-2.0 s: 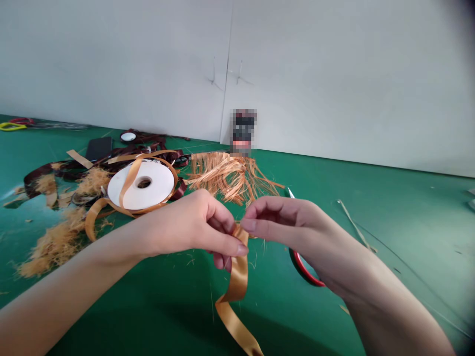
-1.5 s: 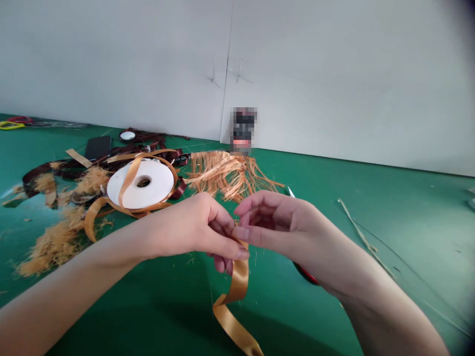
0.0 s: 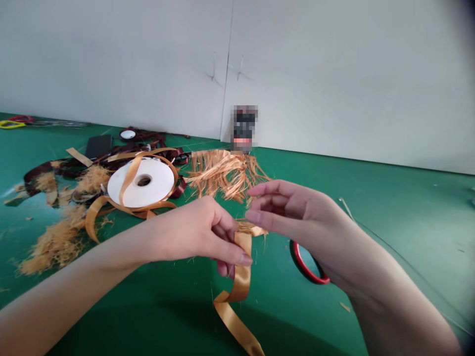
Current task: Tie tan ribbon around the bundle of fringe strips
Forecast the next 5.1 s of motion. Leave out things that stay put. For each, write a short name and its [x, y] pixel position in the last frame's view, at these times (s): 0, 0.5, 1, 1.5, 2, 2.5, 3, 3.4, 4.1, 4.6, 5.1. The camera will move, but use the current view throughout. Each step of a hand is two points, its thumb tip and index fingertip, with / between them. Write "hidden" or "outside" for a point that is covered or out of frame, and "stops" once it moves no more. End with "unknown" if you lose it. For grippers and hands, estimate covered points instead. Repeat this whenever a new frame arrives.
cut strip of tan satin ribbon: [239, 291] [237, 293] [236, 293] [228, 272] [212, 261] [206, 241] [207, 240] [206, 240] [229, 241] [223, 238] [252, 251]
left hand: [255, 266]/[248, 270] [255, 264]/[245, 273] [253, 269]/[243, 276] [251, 238]/[243, 249] [243, 229]/[235, 238] [243, 203]/[239, 211] [244, 205]/[237, 215] [244, 207]/[240, 215] [252, 206]/[249, 208] [251, 200]/[245, 202] [244, 193]/[238, 197]
right hand: [242, 219]/[245, 200] [235, 236]/[240, 211] [235, 236]/[238, 212] [242, 221]/[246, 205] [242, 213]/[241, 219] [257, 192]/[255, 200] [256, 194]/[254, 199] [251, 201]/[250, 205] [254, 208]/[252, 217] [245, 209]/[250, 191] [247, 209]/[255, 186]

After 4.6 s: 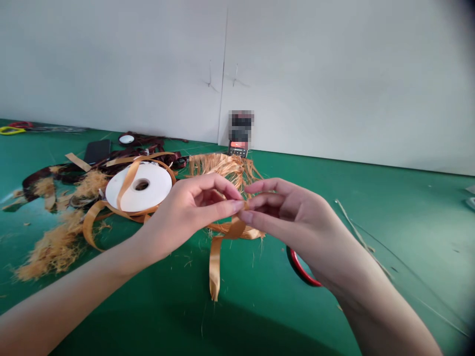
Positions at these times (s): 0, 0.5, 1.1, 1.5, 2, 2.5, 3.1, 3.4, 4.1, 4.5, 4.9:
cut strip of tan satin ribbon: [218, 239] [246, 252] [256, 263] [256, 261] [251, 259] [250, 261] [241, 270] [219, 262] [213, 263] [214, 265] [200, 258]
left hand: [245, 203]/[239, 204] [238, 196]/[232, 200] [237, 196]/[236, 199] [242, 200]/[241, 203] [233, 182]/[230, 199] [238, 195]/[233, 183] [245, 212]/[238, 196] [246, 208]/[240, 194] [250, 218]/[240, 192] stops
right hand: [238, 211]/[244, 194] [241, 211]/[250, 189] [238, 212]/[246, 194] [240, 210]/[246, 195] [239, 210]/[248, 195] [238, 214]/[247, 193] [241, 214]/[249, 194] [242, 205]/[247, 196] [248, 198]/[255, 188] [244, 206]/[250, 193] [244, 207]/[254, 192]

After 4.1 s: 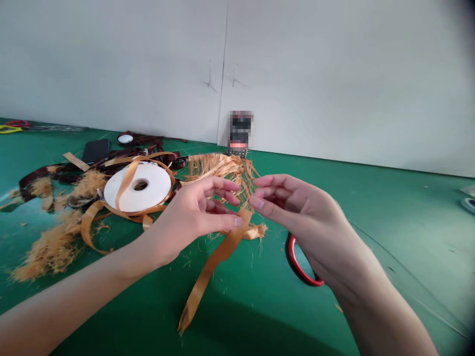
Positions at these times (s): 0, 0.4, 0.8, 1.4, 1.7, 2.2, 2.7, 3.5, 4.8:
cut strip of tan satin ribbon: [212, 262] [213, 265] [200, 257] [218, 255] [223, 261] [204, 247] [203, 249] [207, 244] [211, 247]
left hand: [250, 217]/[240, 192] [249, 216]/[240, 191] [248, 216]/[242, 192] [247, 224]/[244, 211] [249, 222]/[247, 209] [246, 205]/[244, 193] [249, 216]/[243, 205] [245, 205]/[242, 197] [243, 204]/[236, 188]
right hand: [248, 197]/[254, 188] [243, 205]/[250, 193] [244, 207]/[253, 192] [254, 199]/[266, 188] [245, 207]/[254, 192] [249, 204]/[255, 191] [255, 197]/[267, 191] [242, 207]/[251, 191] [237, 212]/[245, 198]

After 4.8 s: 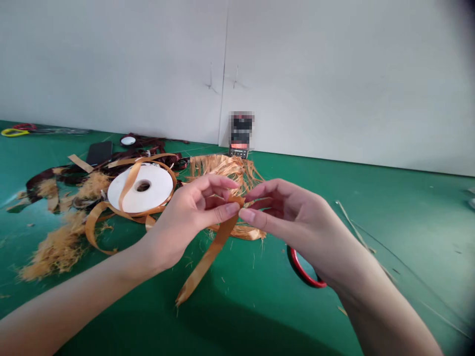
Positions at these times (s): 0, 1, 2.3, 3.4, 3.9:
cut strip of tan satin ribbon: [214, 248] [247, 265] [246, 261] [248, 262] [249, 266]
left hand: [245, 205]/[238, 190] [242, 191]/[238, 201] [250, 207]/[247, 205] [224, 182]/[218, 200] [223, 181]/[214, 191]
right hand: [239, 213]/[247, 200] [243, 208]/[251, 192] [245, 214]/[260, 188] [246, 218]/[263, 193] [248, 211]/[260, 194]

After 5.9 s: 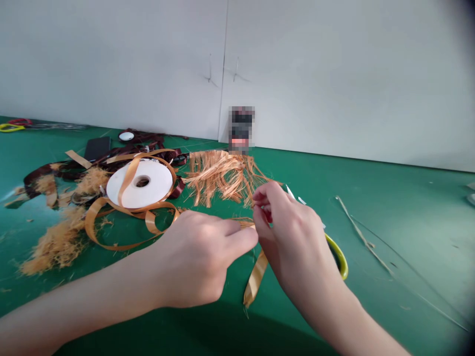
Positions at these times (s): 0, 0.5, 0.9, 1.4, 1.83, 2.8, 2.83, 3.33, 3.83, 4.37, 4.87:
cut strip of tan satin ribbon: [260, 265] [224, 259] [224, 268] [227, 269] [249, 261] [216, 265] [216, 265] [208, 247] [202, 244] [181, 250] [177, 258]
large scissors with red and yellow handles: [327, 240] [327, 240] [327, 240] [327, 240] [327, 240] [327, 240] [327, 240] [327, 240] [327, 240] [304, 228] [311, 233]
left hand: [223, 241]/[238, 255] [225, 196]/[226, 194] [231, 208]/[239, 215] [225, 206]/[234, 213] [214, 184]/[224, 194] [223, 207]/[238, 211] [224, 208]/[237, 212] [235, 196]/[234, 187] [230, 194]/[227, 185] [213, 194]/[195, 197] [223, 216]/[235, 217]
right hand: [263, 212]/[256, 209] [243, 211]/[248, 204] [245, 213]/[248, 210] [244, 213]/[253, 213] [257, 200]/[282, 205] [250, 210]/[255, 211] [249, 211]/[257, 212] [246, 199]/[267, 204] [249, 207]/[258, 201] [308, 253]/[315, 249] [313, 249]/[321, 261]

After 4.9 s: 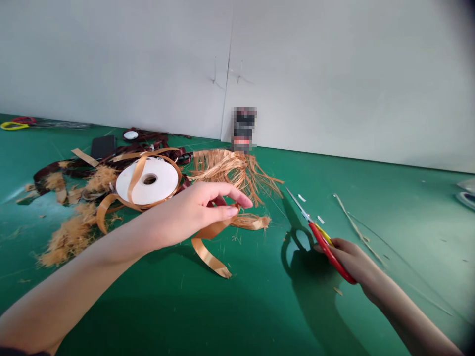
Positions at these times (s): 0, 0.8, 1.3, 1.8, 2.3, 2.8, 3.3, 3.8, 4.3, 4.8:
cut strip of tan satin ribbon: [198, 244] [218, 236] [207, 240] [208, 241] [210, 239] [206, 239] [205, 237] [222, 234] [248, 231] [241, 225]
large scissors with red and yellow handles: [312, 226] [296, 249] [286, 246] [284, 245] [287, 252] [305, 233] [301, 230] [297, 235] stops
left hand: [239, 208]/[247, 210] [232, 207]/[238, 185] [228, 210]/[241, 182] [234, 214]/[241, 182] [243, 219]/[243, 181] [238, 210]/[239, 189] [236, 203]/[238, 189] [245, 201]/[240, 177] [247, 199]/[247, 182] [252, 193]/[239, 173]
right hand: [314, 242]/[321, 253] [289, 269]/[305, 243] [286, 266]/[300, 245] [286, 264]/[298, 250] [292, 264]/[303, 266] [303, 248]/[314, 263] [303, 240]/[322, 258] [248, 207]/[247, 213] [255, 202]/[252, 215] [255, 193]/[256, 208]

